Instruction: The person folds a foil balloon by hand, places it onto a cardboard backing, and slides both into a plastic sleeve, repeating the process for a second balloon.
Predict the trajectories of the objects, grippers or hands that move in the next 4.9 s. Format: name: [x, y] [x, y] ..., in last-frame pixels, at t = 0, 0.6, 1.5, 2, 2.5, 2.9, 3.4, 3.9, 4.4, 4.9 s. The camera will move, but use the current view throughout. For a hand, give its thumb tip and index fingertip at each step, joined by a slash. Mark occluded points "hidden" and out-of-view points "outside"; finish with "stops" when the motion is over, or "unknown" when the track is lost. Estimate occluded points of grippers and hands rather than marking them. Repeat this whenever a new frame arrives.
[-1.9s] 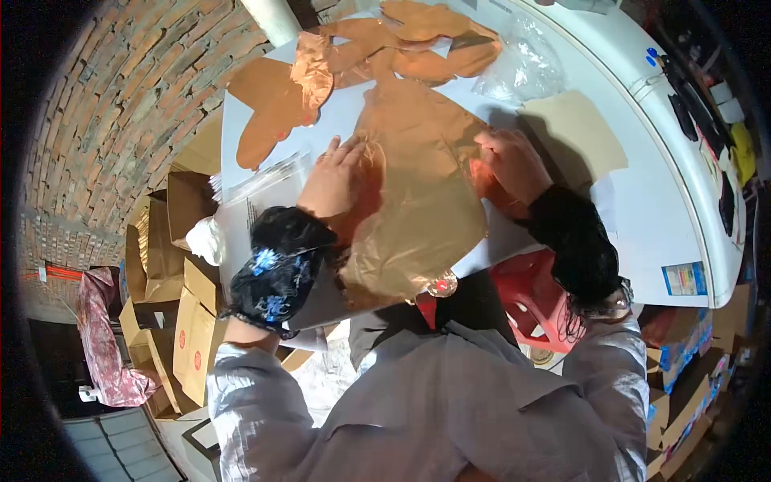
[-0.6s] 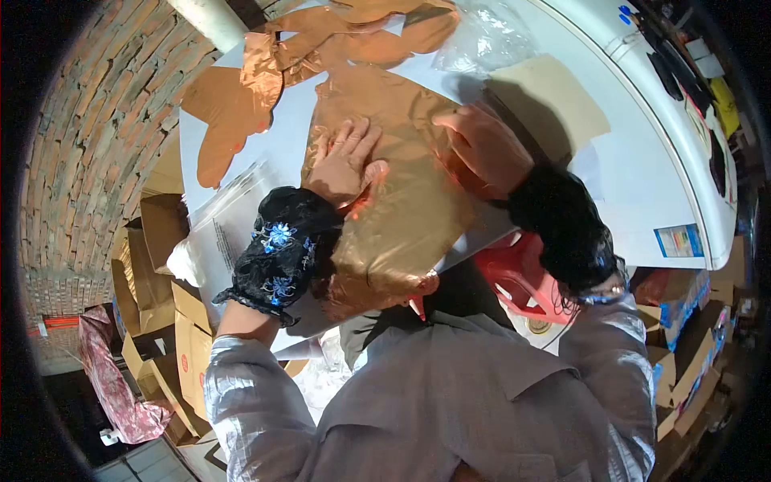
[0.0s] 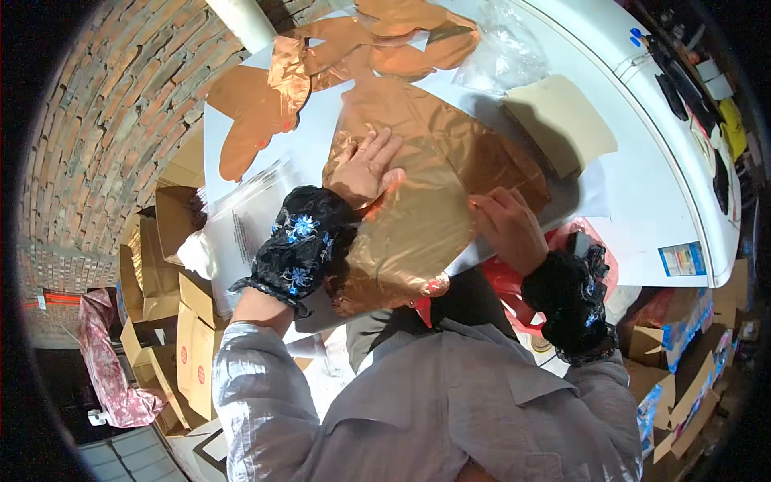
copper foil balloon: [416, 181] [424, 188] [423, 188] [422, 188] [426, 191] [421, 189] [403, 188] [397, 192] [414, 179] [413, 179]
left hand: [402, 174]/[395, 140] [401, 175]/[397, 141] [399, 170]/[393, 138] [395, 174]/[390, 140] [395, 173]/[390, 139] [396, 173]/[391, 140] [398, 174]/[391, 139] [399, 175]/[391, 138] [384, 154]/[373, 124] [385, 151]/[372, 125]
right hand: [480, 214]/[476, 199] [502, 209]/[495, 196] [490, 225]/[484, 215] [491, 244]/[485, 230] [485, 217]/[480, 206] [469, 188]/[464, 177] [416, 182]/[415, 166] [409, 182]/[409, 165] [446, 132]/[442, 122] [435, 128]/[431, 123]

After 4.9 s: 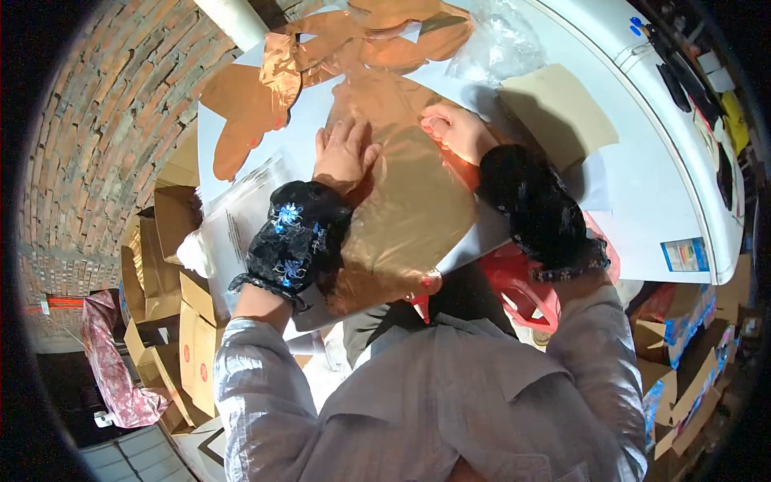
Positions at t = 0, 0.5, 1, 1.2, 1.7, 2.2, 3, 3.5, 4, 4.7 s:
copper foil balloon: [406, 174] [408, 178] [423, 178] [424, 186] [431, 179] [423, 175] [389, 167] [378, 162] stops
left hand: [376, 147]/[362, 120] [373, 147]/[366, 122] [442, 266]/[438, 212] [443, 271]/[442, 224] [430, 258]/[433, 222] [431, 255]/[438, 226] [429, 259]/[437, 228] [428, 264]/[433, 224] stops
right hand: [427, 122]/[423, 116] [430, 124]/[423, 121] [492, 236]/[494, 219] [479, 255]/[484, 235] [485, 253]/[489, 236] [488, 249]/[490, 232] [438, 97]/[433, 89] [397, 67]/[397, 65] [363, 74]/[367, 73] [370, 72]/[376, 71]

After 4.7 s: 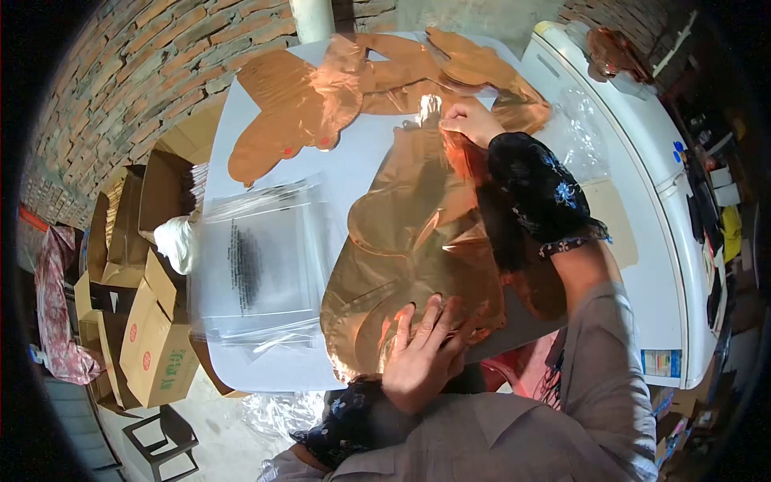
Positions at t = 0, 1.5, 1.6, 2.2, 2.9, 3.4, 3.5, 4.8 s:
copper foil balloon: [424, 234] [437, 256] [436, 257] [448, 257] [458, 263] [467, 265] [467, 266] [441, 257]
left hand: [458, 355]/[472, 319] [445, 342]/[444, 314] [418, 328]/[414, 300] [412, 238]/[386, 198] [413, 243]/[396, 200] stops
right hand: [439, 124]/[445, 126] [485, 279]/[485, 263] [485, 278]/[485, 262] [483, 287]/[496, 261] [519, 282]/[515, 263] [529, 320]/[528, 308] [529, 323]/[527, 312] [458, 275]/[466, 256]

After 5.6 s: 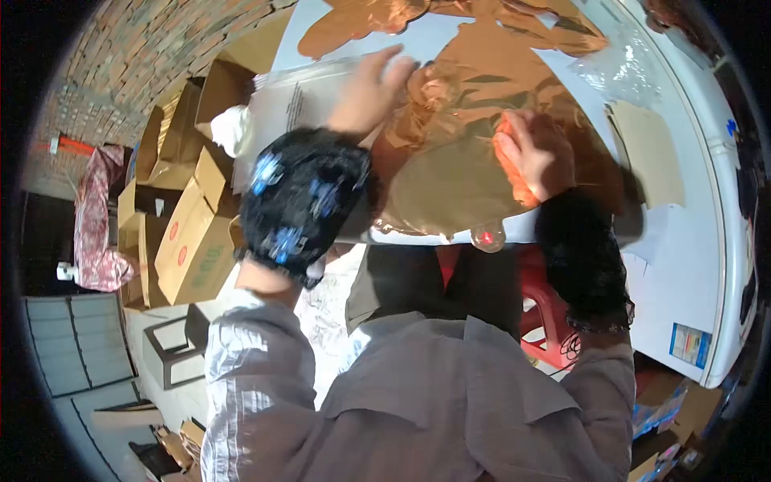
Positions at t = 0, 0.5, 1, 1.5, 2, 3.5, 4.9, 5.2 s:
copper foil balloon: [475, 135] [475, 127] [474, 116] [483, 119] [485, 121] [490, 112] [488, 109] [525, 108]
left hand: [407, 85]/[405, 64] [385, 196]/[372, 163] [408, 184]/[378, 160] [395, 158]/[371, 141] [450, 213]/[439, 207] [510, 212]/[511, 181] [393, 164]/[389, 161] [479, 170]/[475, 148]
right hand: [503, 136]/[511, 115] [500, 138]/[508, 113] [501, 138]/[508, 110] [501, 139]/[509, 114] [505, 139]/[510, 115] [508, 135]/[514, 112] [506, 200]/[503, 154] [501, 203]/[508, 162]

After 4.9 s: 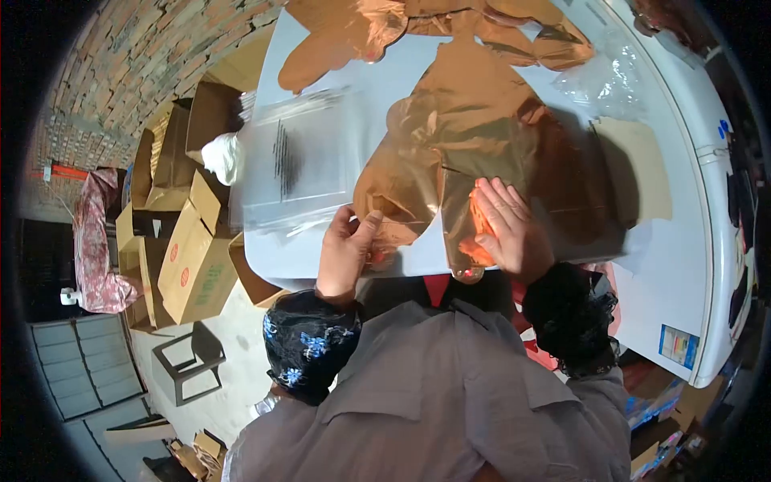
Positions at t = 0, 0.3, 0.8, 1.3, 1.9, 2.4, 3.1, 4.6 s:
copper foil balloon: [465, 149] [502, 146] [507, 147] [502, 153] stops
left hand: [376, 212]/[373, 206] [455, 217]/[451, 194] [495, 200]/[485, 200] [458, 186]/[477, 178] [483, 198]/[489, 165] [489, 205]/[495, 165] [497, 214]/[504, 173] [481, 125]/[474, 88]
right hand: [484, 235]/[481, 192] [479, 238]/[486, 198] [476, 241]/[489, 209] [475, 241]/[487, 205] [479, 248]/[490, 203] [501, 234]/[509, 214] [524, 237]/[528, 223] [492, 237]/[500, 230]

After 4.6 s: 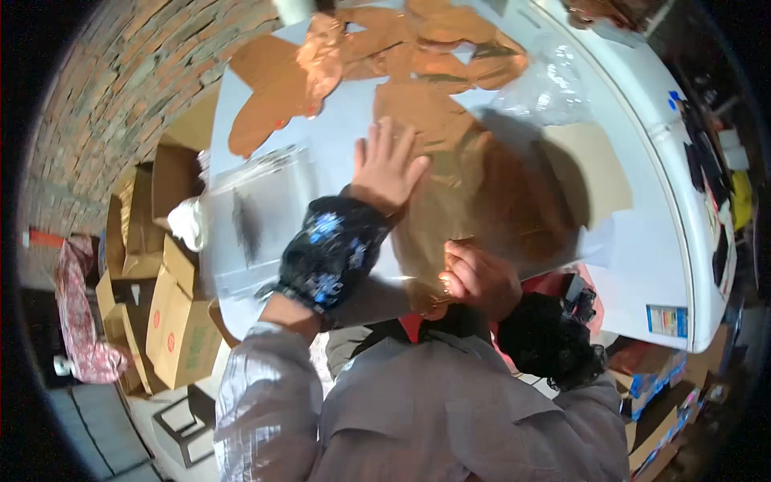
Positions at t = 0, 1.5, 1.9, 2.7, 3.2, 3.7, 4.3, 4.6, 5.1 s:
copper foil balloon: [448, 190] [451, 192] [443, 193] [433, 187] [442, 196] [436, 200] [435, 199] [433, 191] [435, 188]
left hand: [422, 165]/[410, 129] [430, 259]/[436, 221] [427, 258]/[431, 221] [418, 251]/[426, 219] [415, 234]/[427, 202] [409, 226]/[415, 192] [394, 209]/[403, 187] [417, 217]/[418, 181] [422, 210]/[423, 172]
right hand: [449, 273]/[455, 265] [550, 234]/[558, 227] [530, 230]/[533, 227] [443, 273]/[439, 257] [447, 279]/[440, 258] [426, 279]/[423, 256] [412, 298]/[416, 264] [411, 297]/[416, 264] [422, 286]/[423, 245]

